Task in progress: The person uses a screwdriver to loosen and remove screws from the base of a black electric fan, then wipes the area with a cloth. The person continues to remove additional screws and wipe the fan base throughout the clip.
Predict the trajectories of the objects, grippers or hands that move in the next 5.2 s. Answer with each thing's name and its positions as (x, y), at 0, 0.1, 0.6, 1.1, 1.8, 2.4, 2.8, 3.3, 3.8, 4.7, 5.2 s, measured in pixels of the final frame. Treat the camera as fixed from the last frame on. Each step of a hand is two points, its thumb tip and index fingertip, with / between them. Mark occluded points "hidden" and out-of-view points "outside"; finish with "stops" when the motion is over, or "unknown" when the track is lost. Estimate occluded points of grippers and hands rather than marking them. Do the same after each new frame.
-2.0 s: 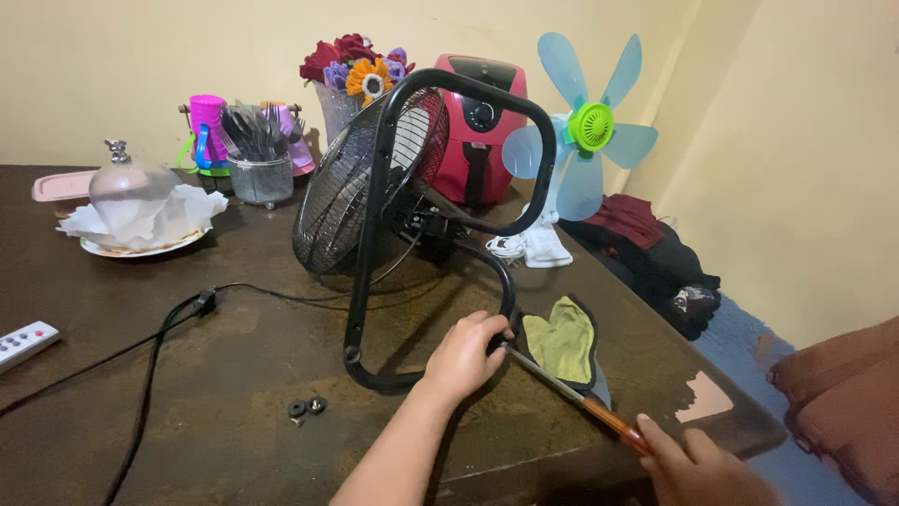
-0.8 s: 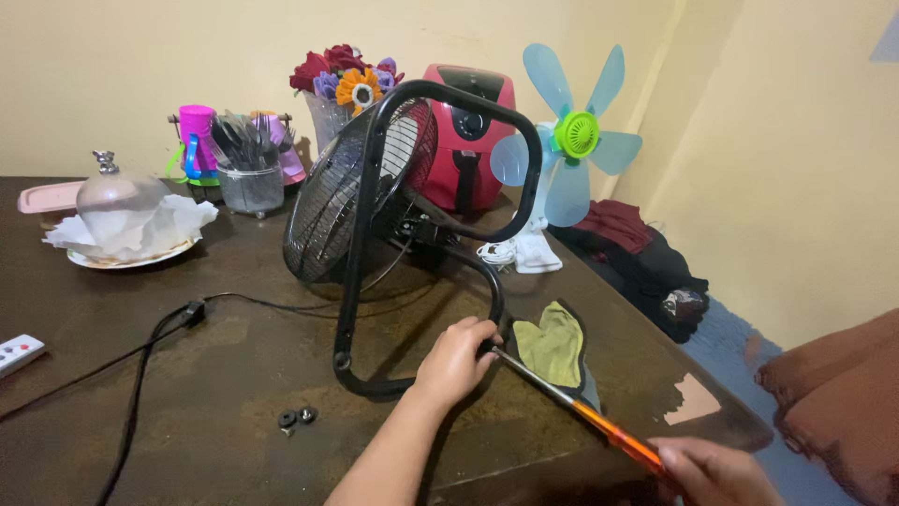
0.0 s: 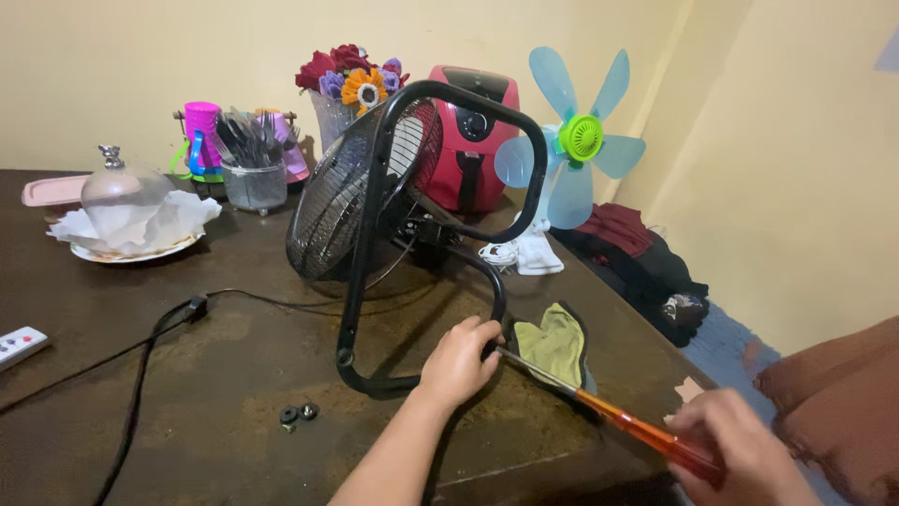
right hand: (671, 455)/(673, 420) (680, 453)/(680, 424) (703, 442)/(664, 398) (681, 460)/(685, 405) (696, 471)/(695, 426) (674, 480)/(686, 450) (669, 459)/(667, 444) (677, 485)/(691, 461) (680, 455)/(689, 438) (673, 489)/(682, 441) (683, 462)/(689, 440)

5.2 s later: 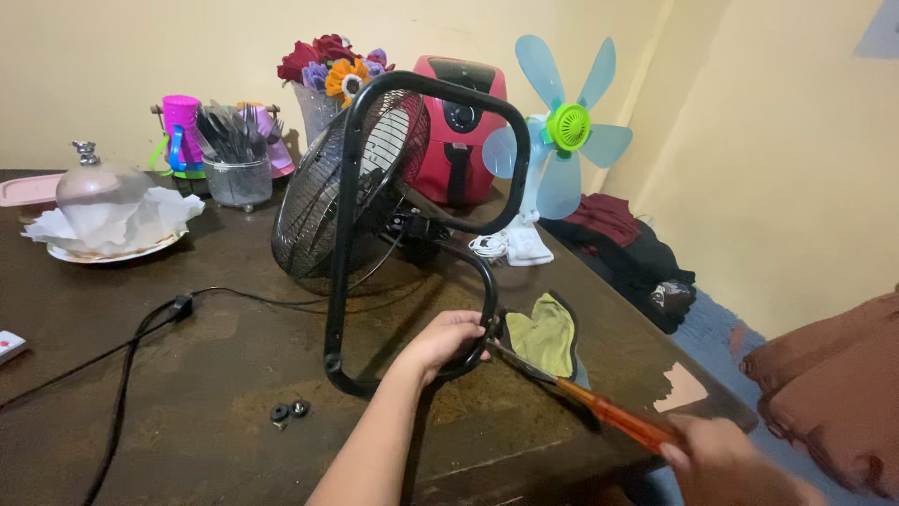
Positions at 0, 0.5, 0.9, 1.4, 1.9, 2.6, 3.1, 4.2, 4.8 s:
right hand: (672, 449)/(678, 428) (665, 460)/(674, 430) (678, 457)/(685, 427) (685, 458)/(656, 441) (665, 491)/(676, 429) (666, 482)/(676, 427) (662, 466)/(661, 425) (665, 459)/(649, 433) (673, 462)/(631, 425)

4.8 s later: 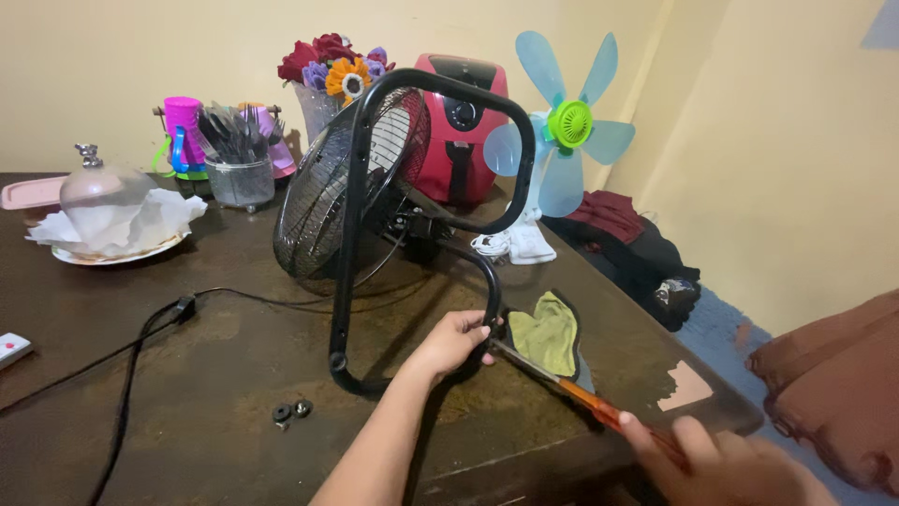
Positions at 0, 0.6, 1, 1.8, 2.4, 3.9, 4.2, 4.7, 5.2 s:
orange-handled screwdriver: (593, 403) (590, 397) (595, 394) (575, 410) (579, 415) (581, 417) (578, 415) (622, 421) (534, 373)
right hand: (679, 459)/(635, 423) (673, 466)/(652, 419) (695, 457)/(648, 425) (636, 495)/(610, 425) (622, 484)/(610, 414) (614, 474)/(606, 409) (616, 459)/(600, 419) (664, 445)/(634, 430) (550, 413)/(549, 370)

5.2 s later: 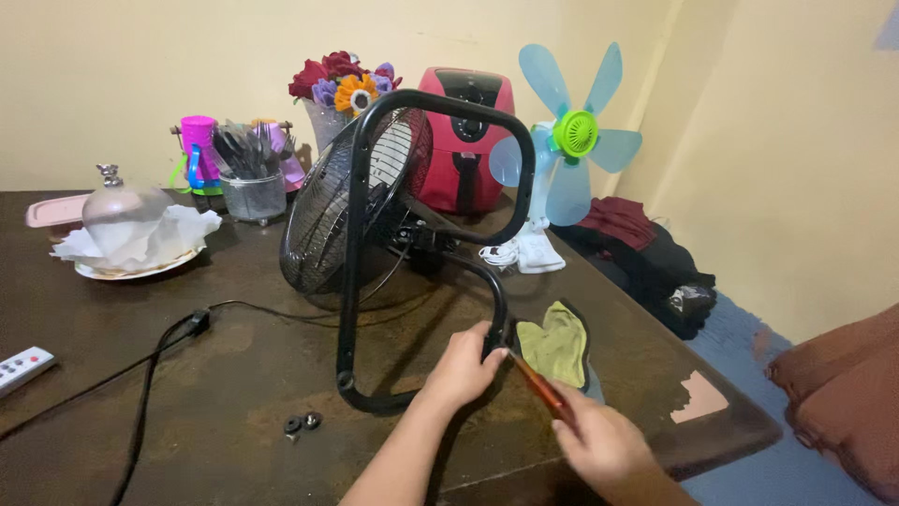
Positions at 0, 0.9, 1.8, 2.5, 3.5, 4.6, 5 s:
green and grey cloth: (555, 346) (555, 346) (555, 346) (555, 346) (549, 340) (520, 321) (492, 301)
black rubber foot: (292, 424) (292, 424) (292, 424) (292, 424) (459, 418) (483, 335) hidden
black rubber foot with screw: (312, 420) (472, 390) hidden (484, 414) stops
small silver screw: (292, 437) hidden hidden (451, 401) hidden hidden hidden
left hand: (502, 352)/(496, 335) (343, 356)/(340, 342) (412, 458)/(416, 453) (450, 406)/(451, 384) (451, 416)/(456, 406) (482, 332)/(485, 324) (472, 326)/(479, 324)
right hand: (559, 427)/(557, 383) (446, 396)/(440, 371) (470, 442)/(464, 437) (494, 411)/(487, 389) (555, 377)/(552, 352) (519, 339)/(515, 320) (489, 327)/(479, 312)

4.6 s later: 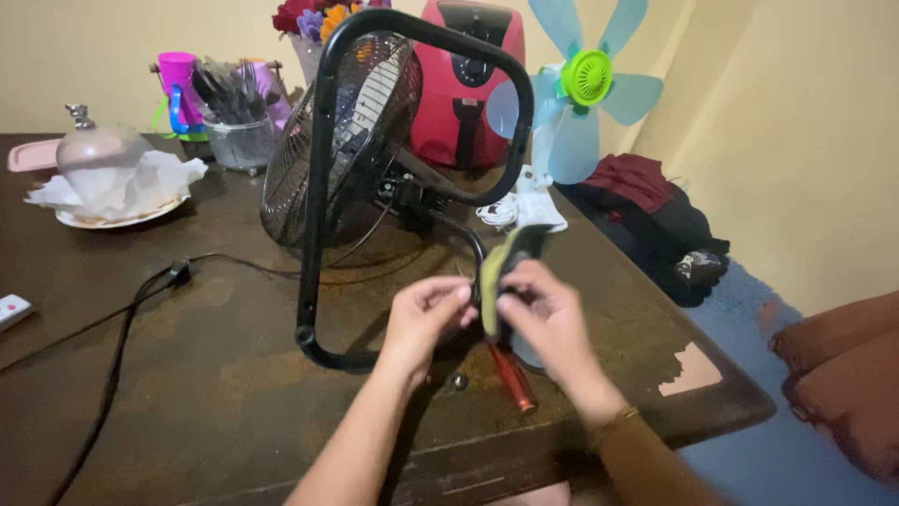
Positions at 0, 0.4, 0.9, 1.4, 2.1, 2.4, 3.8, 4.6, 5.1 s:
green and grey cloth: (506, 281) (471, 258) (463, 260) (465, 264) (467, 265) (469, 268) (475, 269) (472, 274) (478, 283)
black rubber foot: (472, 294) hidden hidden hidden hidden hidden hidden hidden (452, 277)
left hand: (466, 291)/(471, 282) (456, 284)/(464, 282) (455, 285)/(457, 279) (441, 279)/(452, 277) (448, 285)/(456, 282) (453, 290)/(460, 290) (458, 292)/(463, 293) (458, 289)/(460, 284) (442, 279)/(449, 269)
right hand: (503, 300)/(500, 280) (469, 286)/(460, 270) (461, 289)/(467, 276) (464, 292)/(466, 278) (465, 288)/(472, 280) (467, 295)/(465, 281) (468, 298)/(479, 293) (475, 285)/(472, 272) (483, 282)/(480, 256)

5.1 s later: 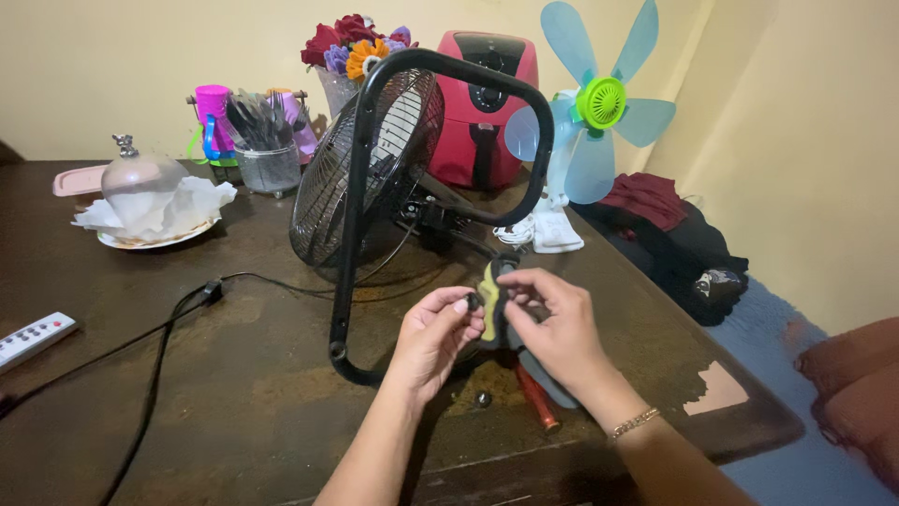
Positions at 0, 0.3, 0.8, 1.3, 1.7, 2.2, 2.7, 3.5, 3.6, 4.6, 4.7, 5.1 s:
green and grey cloth: (501, 306) (495, 305) (520, 318) (521, 329) (510, 306) (561, 333) (592, 331) stops
black rubber foot: (472, 301) (473, 305) (474, 311) (488, 324) (451, 297) (450, 294) (441, 293) (457, 297) (460, 297) (473, 308) (475, 307) (488, 258)
small silver screw: (452, 398) (452, 398) (452, 398) (452, 398) (452, 398) (452, 398) (455, 363) (460, 308) (462, 306) (476, 309) hidden hidden
left hand: (462, 303)/(470, 294) (469, 308)/(474, 304) (461, 311)/(473, 302) (479, 324)/(482, 315) (440, 293)/(449, 283) (441, 294)/(447, 288) (433, 294)/(441, 283) (448, 299)/(452, 291) (452, 300)/(455, 292) (474, 315)/(473, 302) (472, 316)/(474, 304) (491, 286)/(485, 248)
right hand: (503, 306)/(500, 281) (490, 319)/(486, 297) (520, 297)/(514, 282) (527, 316)/(524, 313) (499, 366)/(477, 338) (562, 334)/(565, 326) (466, 416)/(450, 402) (463, 317)/(460, 308) (466, 314)/(470, 305) (482, 306)/(480, 301) (483, 310)/(480, 304) (495, 269)/(496, 256)

